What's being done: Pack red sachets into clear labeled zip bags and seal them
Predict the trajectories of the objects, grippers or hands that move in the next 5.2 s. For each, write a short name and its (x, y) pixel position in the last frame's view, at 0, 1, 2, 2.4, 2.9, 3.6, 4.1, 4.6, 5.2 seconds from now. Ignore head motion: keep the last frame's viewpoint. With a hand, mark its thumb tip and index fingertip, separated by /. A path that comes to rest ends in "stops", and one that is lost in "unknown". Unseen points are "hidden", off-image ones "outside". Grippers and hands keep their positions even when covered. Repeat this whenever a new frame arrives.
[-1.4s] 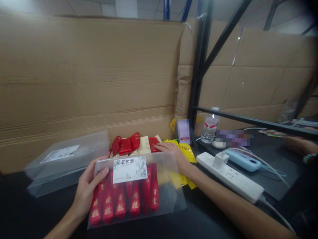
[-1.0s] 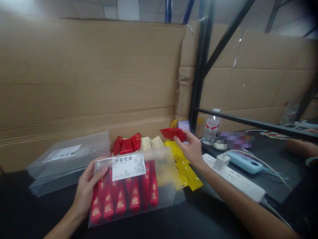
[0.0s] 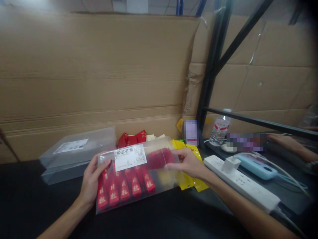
clear labeled zip bag of red sachets: (137, 174) (140, 180) (140, 180) (140, 181) stops
red sachet: (160, 159) (161, 157) (166, 157) (171, 166) (160, 176) (154, 184) (153, 180) (155, 179) (163, 181)
right hand: (166, 169)/(161, 160) (164, 178)/(158, 167) (169, 167)/(167, 161) (179, 175)/(189, 176) (168, 174)/(157, 162) (165, 182)/(155, 174) (164, 178)/(157, 180) (167, 168)/(162, 169) (171, 172)/(166, 164)

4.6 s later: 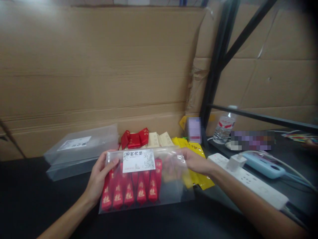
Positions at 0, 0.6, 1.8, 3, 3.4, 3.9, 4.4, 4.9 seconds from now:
red sachet: (158, 177) (167, 179) (158, 179) (158, 178) (158, 178) (158, 178) (158, 176) (156, 175)
red sachet: (144, 136) (144, 136) (144, 136) (176, 125) (185, 153) (186, 157) (172, 168) (171, 163)
right hand: (171, 165)/(166, 166) (175, 169)/(169, 162) (173, 157)/(170, 156) (189, 120)/(189, 124) (182, 138)/(183, 142) (181, 140)/(183, 144) (184, 167)/(176, 161) (187, 174)/(167, 156)

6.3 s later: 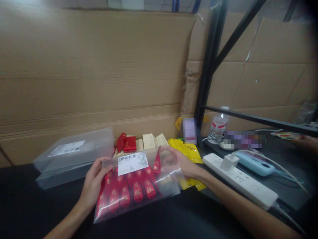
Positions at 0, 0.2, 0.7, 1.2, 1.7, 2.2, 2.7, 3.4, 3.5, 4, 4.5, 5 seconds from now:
red sachet: (158, 163) (159, 169) (160, 183) (160, 183) (159, 184) (161, 185) (160, 184) (159, 182) (160, 181) (162, 182) stops
red sachet: (130, 143) (130, 143) (130, 143) (130, 143) (130, 143) (129, 141) (187, 137) (163, 159) (162, 158) (162, 159) (170, 168) (166, 166)
right hand: (162, 171)/(159, 154) (164, 174)/(156, 157) (168, 181)/(157, 175) (170, 161)/(165, 162) (144, 146)/(140, 144) (126, 151)/(133, 144) (191, 126)/(184, 134) (173, 152)/(169, 152) (175, 156)/(169, 149) (174, 165)/(166, 158) (175, 161)/(171, 165) (179, 164)/(168, 163)

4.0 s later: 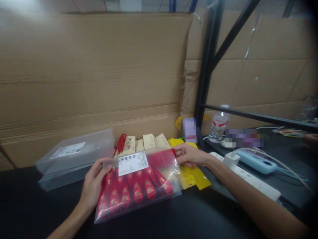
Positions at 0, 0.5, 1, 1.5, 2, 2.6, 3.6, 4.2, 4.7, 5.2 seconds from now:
red sachet: (162, 159) (170, 168) (167, 166) (159, 166) (156, 167) stops
red sachet: (121, 143) (121, 143) (121, 143) (121, 143) (121, 143) (121, 143) (185, 149) (185, 170) (175, 162) (171, 164)
right hand: (174, 165)/(166, 158) (175, 161)/(172, 164) (179, 163)/(168, 162) (163, 160)/(170, 167) (163, 163)/(163, 169) (149, 142)/(148, 144) (180, 136)/(182, 139) (173, 154)/(176, 159) (171, 146)/(170, 150) (172, 153)/(174, 156)

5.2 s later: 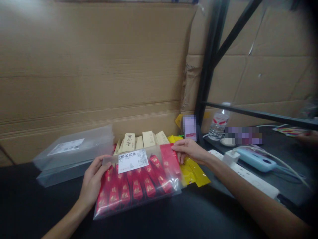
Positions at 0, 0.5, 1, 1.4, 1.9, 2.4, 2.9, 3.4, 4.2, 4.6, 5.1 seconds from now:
red sachet: (163, 181) (162, 181) (162, 182) (162, 182) (162, 183) (162, 183) (162, 181) (162, 182) (160, 185) (154, 183) (156, 183)
red sachet: (170, 161) (171, 167) (176, 172) (170, 174) (170, 175) (170, 175) (170, 174) (170, 175) (168, 179) (162, 178) (164, 178)
right hand: (172, 150)/(173, 153) (169, 156)/(167, 158) (166, 161)/(167, 168) (168, 166)/(162, 164) (169, 159)/(167, 160) (178, 145)/(176, 144) (186, 141)/(190, 133) (186, 139)/(186, 130) (177, 185)/(160, 167) (171, 182)/(156, 160) (167, 167)/(162, 163)

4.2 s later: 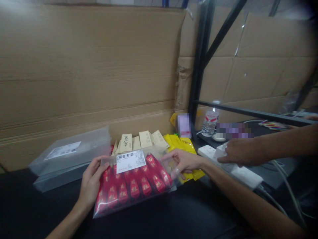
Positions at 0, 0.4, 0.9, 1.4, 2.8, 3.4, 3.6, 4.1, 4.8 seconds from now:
right hand: (173, 180)/(157, 165) (167, 178)/(153, 158) (163, 165)/(158, 161) (164, 160)/(159, 160) unknown

